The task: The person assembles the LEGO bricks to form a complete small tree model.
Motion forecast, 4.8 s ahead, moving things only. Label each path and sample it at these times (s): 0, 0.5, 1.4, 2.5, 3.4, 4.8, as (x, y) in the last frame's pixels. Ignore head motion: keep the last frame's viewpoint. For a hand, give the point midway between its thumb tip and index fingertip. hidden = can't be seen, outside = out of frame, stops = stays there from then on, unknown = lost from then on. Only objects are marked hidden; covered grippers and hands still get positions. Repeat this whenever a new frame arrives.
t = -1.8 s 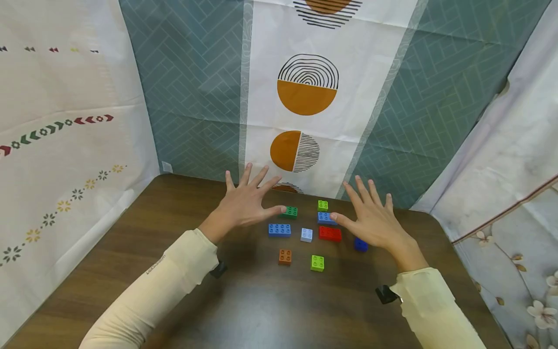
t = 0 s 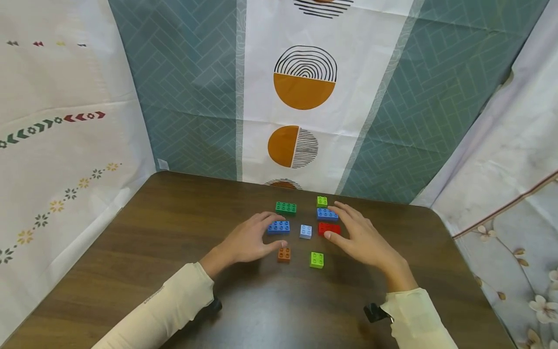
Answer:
lime green square brick: (316, 260) (316, 260) (316, 260) (312, 255) (298, 249) (295, 250)
left hand: (283, 231) (282, 242) (279, 255) (284, 255) (288, 255) (290, 251)
right hand: (324, 221) (321, 235) (319, 254) (312, 256) (298, 251) (295, 252)

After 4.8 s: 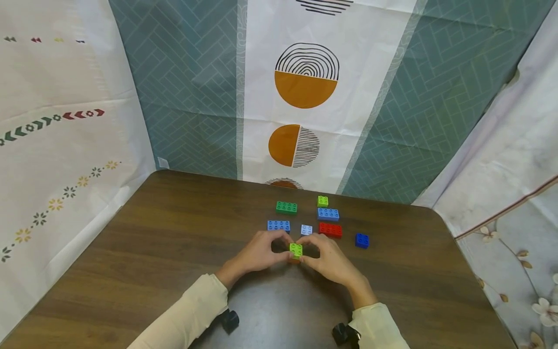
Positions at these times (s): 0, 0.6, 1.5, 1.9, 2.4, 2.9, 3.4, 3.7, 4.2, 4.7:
dark blue square brick: (362, 240) (362, 240) (362, 240) (362, 240) (362, 240) (361, 241) (361, 240) (360, 241) (343, 236) (318, 239)
right hand: (296, 253) (295, 253) (306, 247) (337, 234) (357, 230) (364, 240) (363, 240) (362, 240) (343, 236) (320, 239)

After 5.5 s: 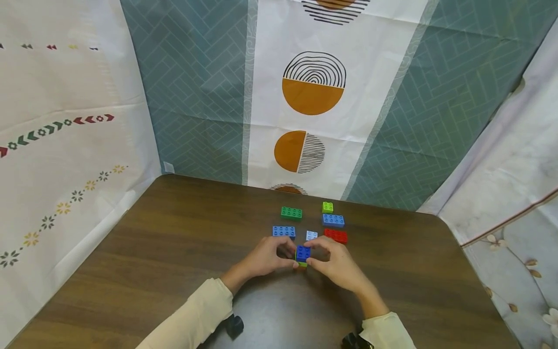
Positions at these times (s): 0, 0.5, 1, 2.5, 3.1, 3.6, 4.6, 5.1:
left hand: (295, 260) (296, 259) (297, 252) (297, 254) (293, 233) (290, 230) (287, 232) (290, 238)

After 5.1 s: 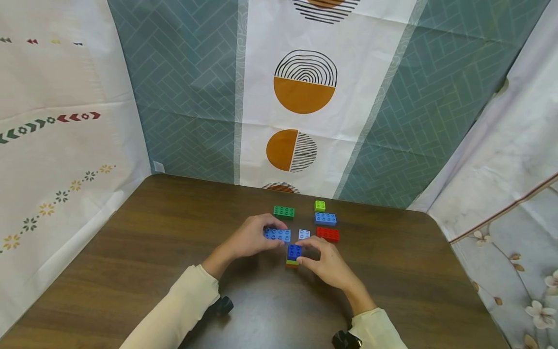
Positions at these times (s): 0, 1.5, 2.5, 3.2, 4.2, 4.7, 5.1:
long blue brick: (277, 236) (283, 245) stops
left hand: (282, 237) (288, 247) stops
right hand: (294, 253) (293, 252) (293, 252) (312, 239) (325, 234) (327, 235) (323, 238)

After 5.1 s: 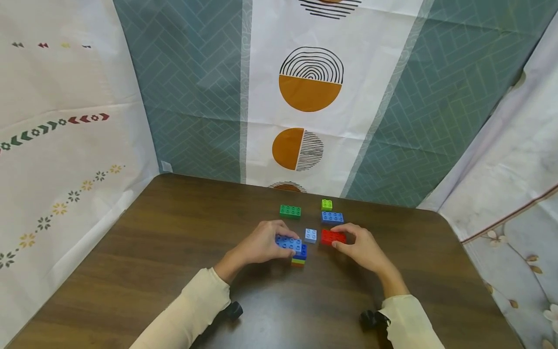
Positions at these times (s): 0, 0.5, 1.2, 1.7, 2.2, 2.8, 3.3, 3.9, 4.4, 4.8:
long red brick: (333, 238) (324, 242) (315, 248) stops
right hand: (329, 238) (321, 242) (310, 248) (306, 248) (304, 248) (304, 248) (304, 249) (306, 247) (312, 242) (331, 225)

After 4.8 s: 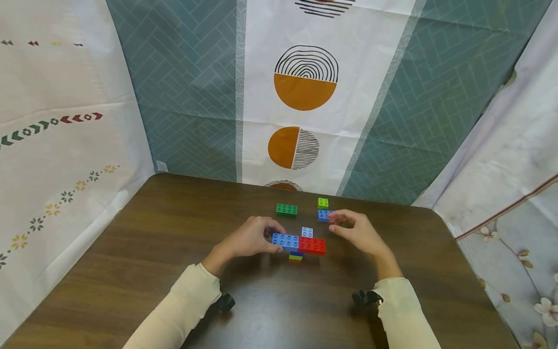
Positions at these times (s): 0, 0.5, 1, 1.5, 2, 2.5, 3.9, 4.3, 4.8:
long blue brick: (327, 216) (327, 216) (328, 216) (329, 216) (328, 219) (330, 221) (300, 233) (296, 238) (295, 238)
right hand: (327, 223) (335, 214) (337, 214) (335, 216) (334, 220) (337, 223) (310, 236) (305, 241) (303, 242)

